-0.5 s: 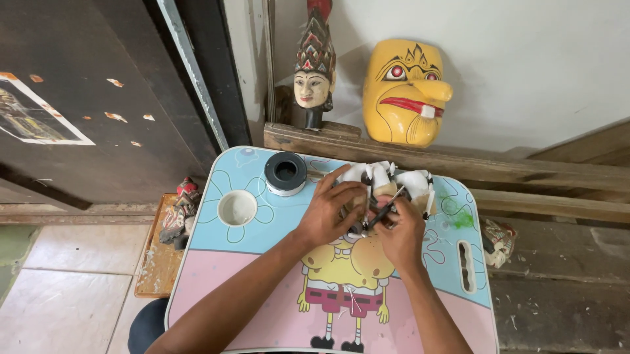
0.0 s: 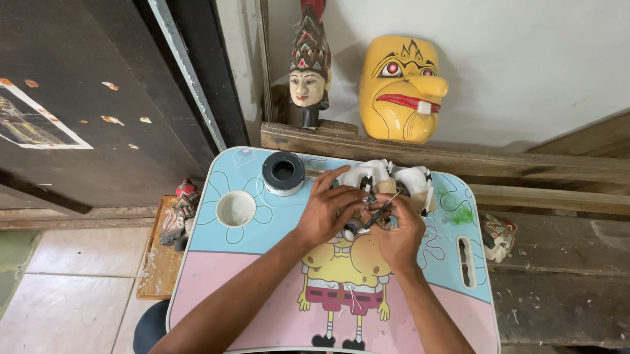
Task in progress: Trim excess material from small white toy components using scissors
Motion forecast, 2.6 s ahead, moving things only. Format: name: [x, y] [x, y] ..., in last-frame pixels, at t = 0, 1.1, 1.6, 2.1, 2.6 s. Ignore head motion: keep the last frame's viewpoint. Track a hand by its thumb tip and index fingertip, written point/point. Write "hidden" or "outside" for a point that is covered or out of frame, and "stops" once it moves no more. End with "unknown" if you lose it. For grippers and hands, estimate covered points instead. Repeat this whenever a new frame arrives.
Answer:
black-handled scissors: [380, 212] [382, 213] [365, 229] stops
left hand: [365, 205]/[366, 198] [356, 199]/[356, 201] [351, 194]/[352, 195] stops
right hand: [365, 210]/[379, 196] [365, 210]/[386, 191] [357, 238]/[351, 237] [358, 232]/[354, 235] [359, 233]/[351, 225]

